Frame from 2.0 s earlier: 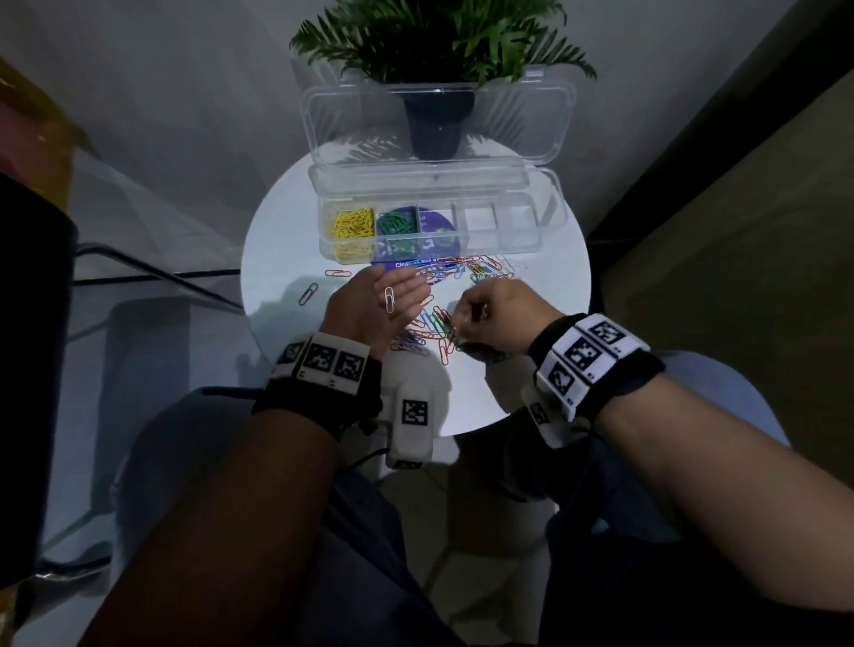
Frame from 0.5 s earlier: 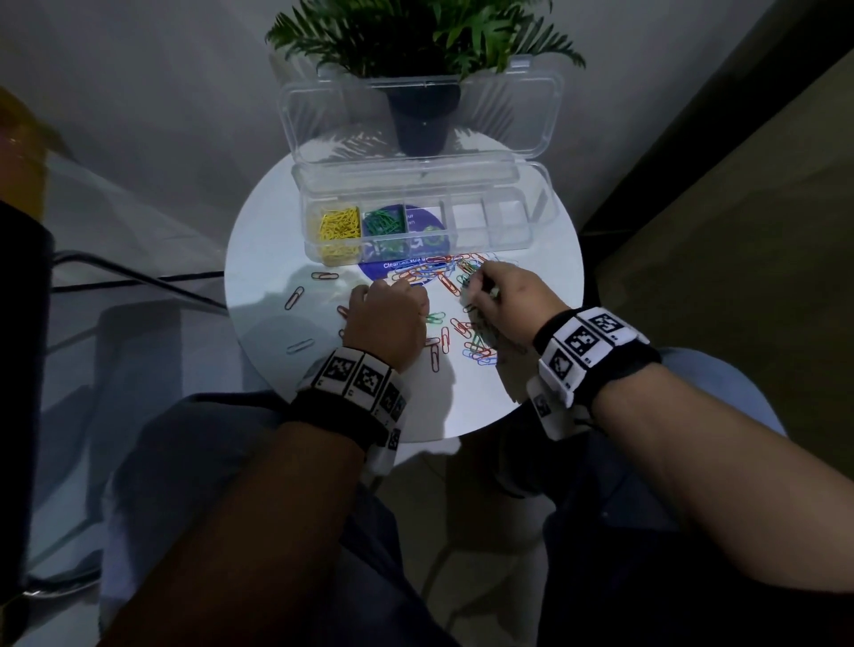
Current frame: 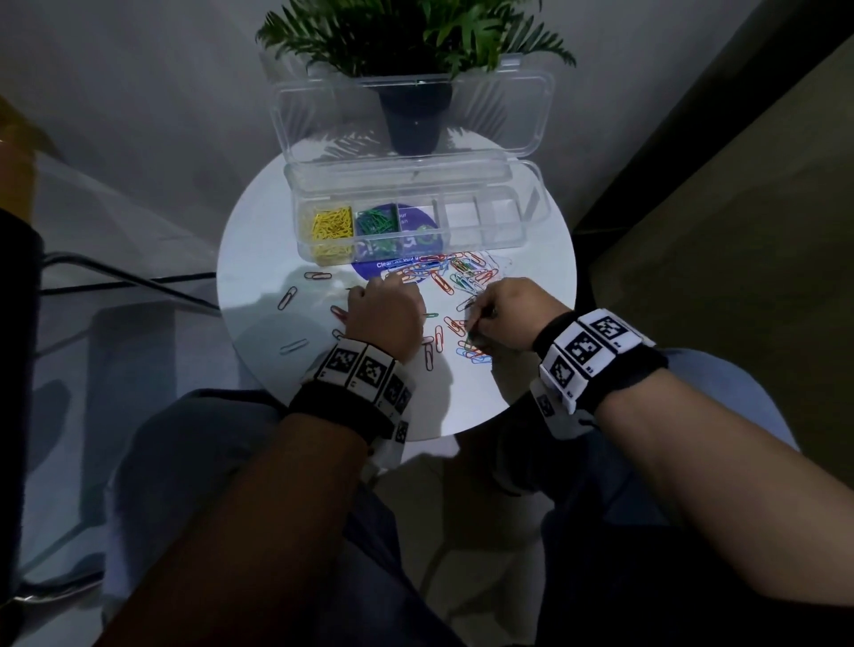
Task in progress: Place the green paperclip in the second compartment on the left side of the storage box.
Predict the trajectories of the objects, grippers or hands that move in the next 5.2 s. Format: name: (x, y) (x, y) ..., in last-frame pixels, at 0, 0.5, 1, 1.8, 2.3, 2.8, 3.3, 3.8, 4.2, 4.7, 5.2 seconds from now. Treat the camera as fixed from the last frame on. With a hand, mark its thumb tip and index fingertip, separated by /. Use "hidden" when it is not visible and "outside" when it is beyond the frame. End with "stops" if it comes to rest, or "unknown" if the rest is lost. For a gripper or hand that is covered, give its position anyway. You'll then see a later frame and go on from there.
bunch of green paperclips: hidden (403, 288) (355, 283) (374, 290) (361, 287) (359, 286) (359, 283) (355, 284) (361, 289) stops
left hand: (418, 302)/(416, 297) (390, 287)/(411, 280) (346, 252)/(360, 275) (365, 260)/(402, 268) (361, 265)/(377, 264) (367, 259)/(377, 262) (356, 255)/(379, 257) (346, 257)/(382, 257) (352, 263)/(393, 263) (353, 263)/(393, 266) (354, 262)/(386, 265)
right hand: (483, 318)/(469, 325) (469, 330)/(455, 318) (453, 321)/(449, 313) (419, 280)/(423, 284) (458, 258)/(449, 255) (463, 290)/(445, 291) (447, 292)/(435, 289) (430, 296)/(432, 295) (408, 274)/(402, 270) (448, 293)/(448, 294) (432, 311)/(429, 306)

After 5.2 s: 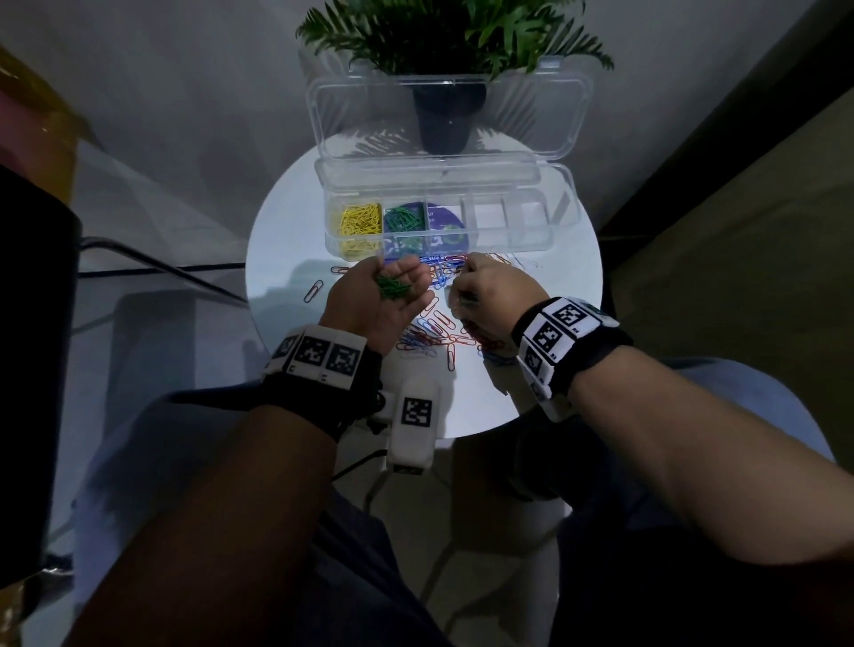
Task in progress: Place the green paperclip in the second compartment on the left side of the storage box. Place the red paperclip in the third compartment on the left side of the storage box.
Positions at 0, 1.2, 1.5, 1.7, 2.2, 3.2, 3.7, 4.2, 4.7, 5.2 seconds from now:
bunch of green paperclips: (392, 285) (396, 287) (399, 288) (397, 290) (385, 290) (406, 219) stops
left hand: (383, 259)/(414, 263) (388, 259)/(421, 269) (391, 260)/(422, 267) (406, 268)/(418, 266) (387, 268)/(414, 267) (406, 157)/(430, 169) (327, 161)/(346, 165) (321, 280)/(334, 287) (371, 332)/(374, 309) (357, 326)/(361, 311)
right hand: (456, 311)/(452, 306) (484, 284)/(487, 285) (465, 261)/(466, 259) (416, 285)/(410, 284) (497, 254)/(488, 249) (484, 232)/(480, 228) (475, 242)/(471, 230) (436, 303)/(424, 299) (430, 310)/(421, 302) (396, 329)/(377, 317)

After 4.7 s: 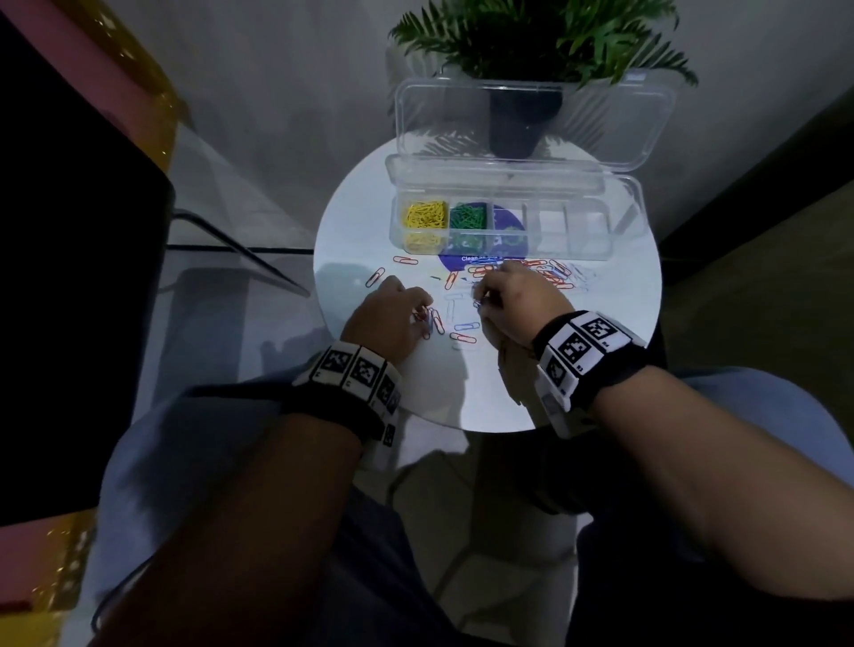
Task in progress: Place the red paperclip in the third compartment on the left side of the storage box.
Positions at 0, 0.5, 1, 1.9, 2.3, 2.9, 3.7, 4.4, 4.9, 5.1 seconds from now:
bunch of red paperclips: hidden hidden hidden hidden hidden (436, 290) (365, 255) (351, 255) (344, 255) (342, 255)
left hand: (425, 322)/(430, 300) (412, 314)/(417, 301) (413, 311)/(407, 301) (425, 297)/(420, 298) (430, 318)/(422, 307) (425, 261)/(463, 257) (351, 232)/(388, 225) (336, 234)/(380, 227) (363, 251)/(380, 239) (328, 237)/(355, 223)
right hand: (485, 306)/(476, 298) (451, 321)/(433, 308) (485, 302)/(474, 303) (460, 325)/(465, 328) (480, 309)/(482, 317) (454, 260)/(455, 262) (421, 315)/(422, 312) (412, 268)/(410, 268) (365, 255)/(353, 253) (382, 213)/(368, 211)

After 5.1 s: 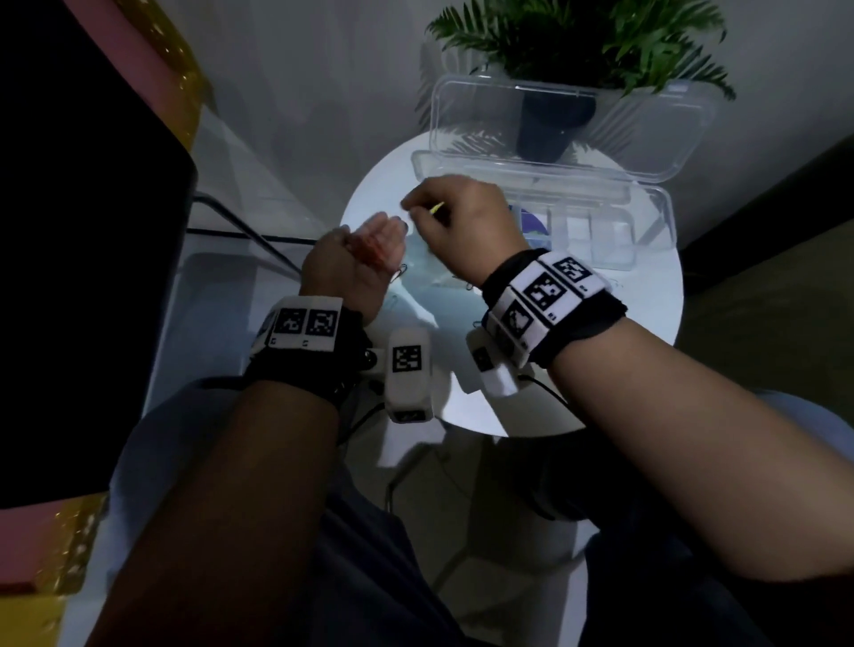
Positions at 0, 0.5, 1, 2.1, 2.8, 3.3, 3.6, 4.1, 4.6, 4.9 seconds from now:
bunch of red paperclips: (370, 249) (357, 235) (402, 253) (466, 268) (463, 295) (487, 296) (476, 289) stops
left hand: (356, 230)/(386, 217) (340, 215)/(383, 201) (387, 228)/(430, 225) (455, 239)/(502, 245) (452, 272)/(497, 272) (490, 271)/(522, 269) (468, 262)/(510, 262) stops
right hand: (416, 210)/(401, 206) (425, 285)/(425, 294) (530, 273)/(520, 266) (533, 333)/(528, 328) (539, 298)/(542, 302) (501, 297)/(499, 283) (549, 275)/(547, 276) (552, 315)/(543, 317) (537, 330)/(536, 327) (533, 339)/(528, 335)

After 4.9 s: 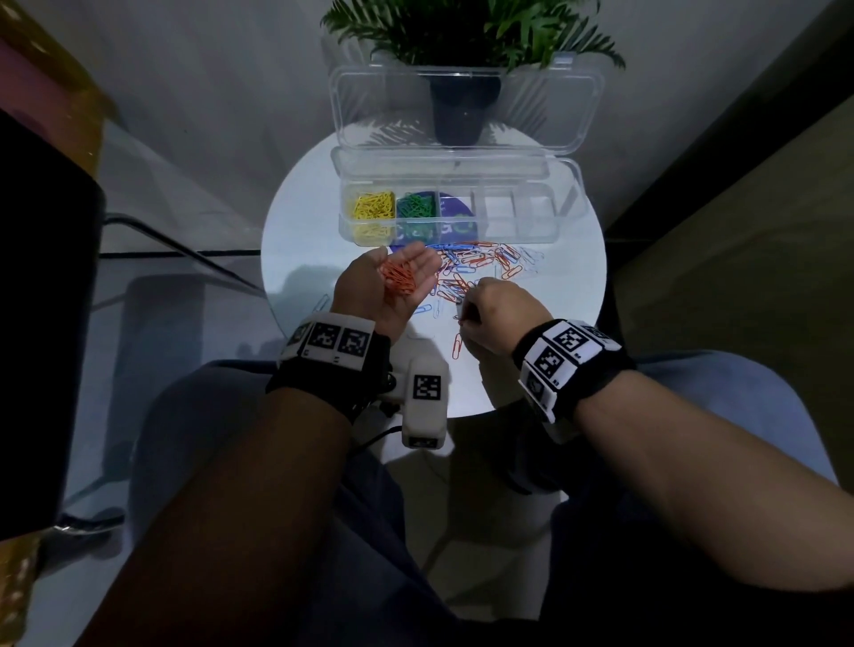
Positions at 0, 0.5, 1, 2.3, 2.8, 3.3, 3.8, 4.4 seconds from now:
bunch of red paperclips: (399, 279) (401, 282) (394, 272) (393, 268) (413, 270) (386, 265) stops
left hand: (386, 253)/(424, 248) (393, 259)/(431, 254) (386, 247)/(419, 242) (380, 245)/(419, 240) (409, 243)/(433, 239) (373, 244)/(409, 236) stops
right hand: (466, 319)/(463, 317) (464, 282)/(467, 273) (454, 273)/(445, 276) (478, 281)/(482, 286) (423, 241)/(427, 242) (462, 297)/(466, 296) (476, 317)/(472, 321) (462, 279)/(466, 274)

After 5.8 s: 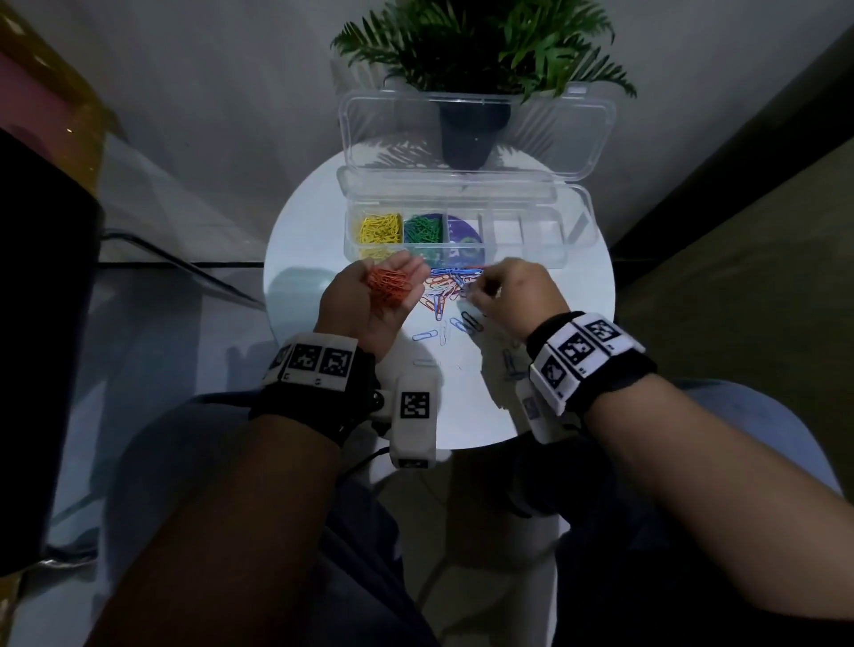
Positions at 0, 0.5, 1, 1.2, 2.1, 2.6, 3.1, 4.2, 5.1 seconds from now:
bunch of red paperclips: (388, 285) (378, 285) (374, 283) (377, 280) (390, 281) (409, 230) (468, 230) stops
left hand: (374, 263)/(412, 255) (363, 262)/(399, 254) (356, 257)/(395, 249) (361, 256)/(399, 248) (385, 257)/(412, 251) (388, 214)/(424, 205) (474, 177)/(492, 180) (377, 260)/(398, 258) (408, 289)/(416, 285)
right hand: (470, 290)/(475, 297) (445, 288)/(449, 296) (439, 319)/(440, 314) (454, 317)/(448, 308) (400, 278)/(400, 273) (493, 248)/(489, 242) (497, 247)/(490, 240) (458, 321)/(437, 302) (456, 304)/(447, 297)

